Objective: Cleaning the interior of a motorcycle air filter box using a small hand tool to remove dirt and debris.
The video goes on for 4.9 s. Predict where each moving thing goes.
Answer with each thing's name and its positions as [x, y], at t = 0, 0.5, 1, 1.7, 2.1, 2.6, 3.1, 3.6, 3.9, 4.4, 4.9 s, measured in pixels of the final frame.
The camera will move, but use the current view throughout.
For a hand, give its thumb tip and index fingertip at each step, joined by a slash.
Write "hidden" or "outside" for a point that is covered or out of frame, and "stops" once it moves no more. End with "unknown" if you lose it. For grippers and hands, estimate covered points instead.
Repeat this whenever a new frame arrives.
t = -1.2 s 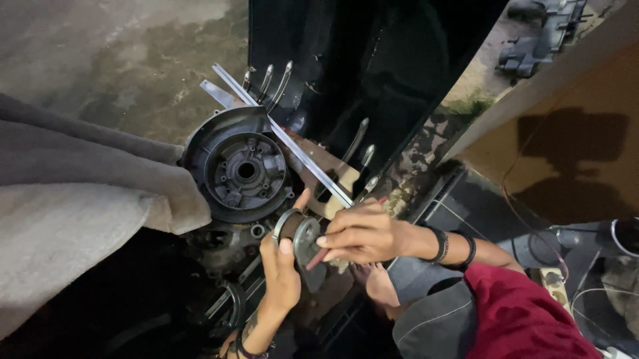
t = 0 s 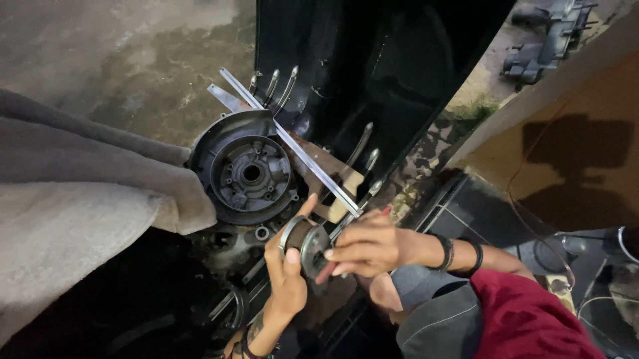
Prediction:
metal air filter: [305, 246] [315, 252] [310, 252] [303, 249] [303, 249] [308, 250] [301, 246] [299, 244] [312, 240] [322, 241] [308, 244]
red toothbrush: [349, 248] [355, 234] [345, 259] [338, 261] [346, 227] [344, 248] [343, 234] [341, 236] [351, 230] [355, 232] [346, 236]
left hand: [295, 248]/[316, 210] [307, 252]/[328, 214] [303, 254]/[325, 224] [295, 251]/[319, 224] [292, 249]/[317, 220] [300, 253]/[323, 226] [290, 245]/[315, 219] [291, 255]/[303, 212] [325, 255]/[312, 207] [347, 261]/[316, 215] [336, 265]/[303, 217]
right hand: [333, 265]/[330, 255] [343, 245]/[343, 233] [334, 269]/[335, 260] [328, 270]/[326, 262] [333, 243]/[331, 231] [334, 263]/[335, 250] [331, 245]/[334, 232] [330, 248]/[337, 235] [345, 234]/[348, 227] [349, 237]/[347, 226] [337, 245]/[340, 235]

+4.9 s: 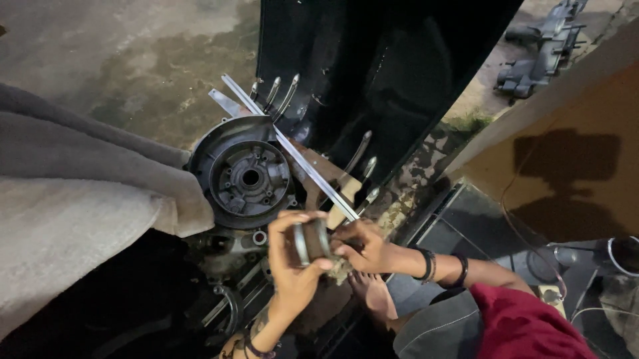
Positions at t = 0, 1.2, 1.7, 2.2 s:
metal air filter: [312, 242] [346, 222] [338, 235] [337, 238]
red toothbrush: [347, 239] [389, 171] [384, 184] [389, 184]
left hand: [339, 264]/[308, 216] [320, 231]/[329, 229] [314, 238]/[317, 240] [312, 243]/[329, 236]
right hand: [338, 247]/[341, 238] [366, 187]/[353, 181] [355, 232]/[340, 234] [346, 240]/[335, 234]

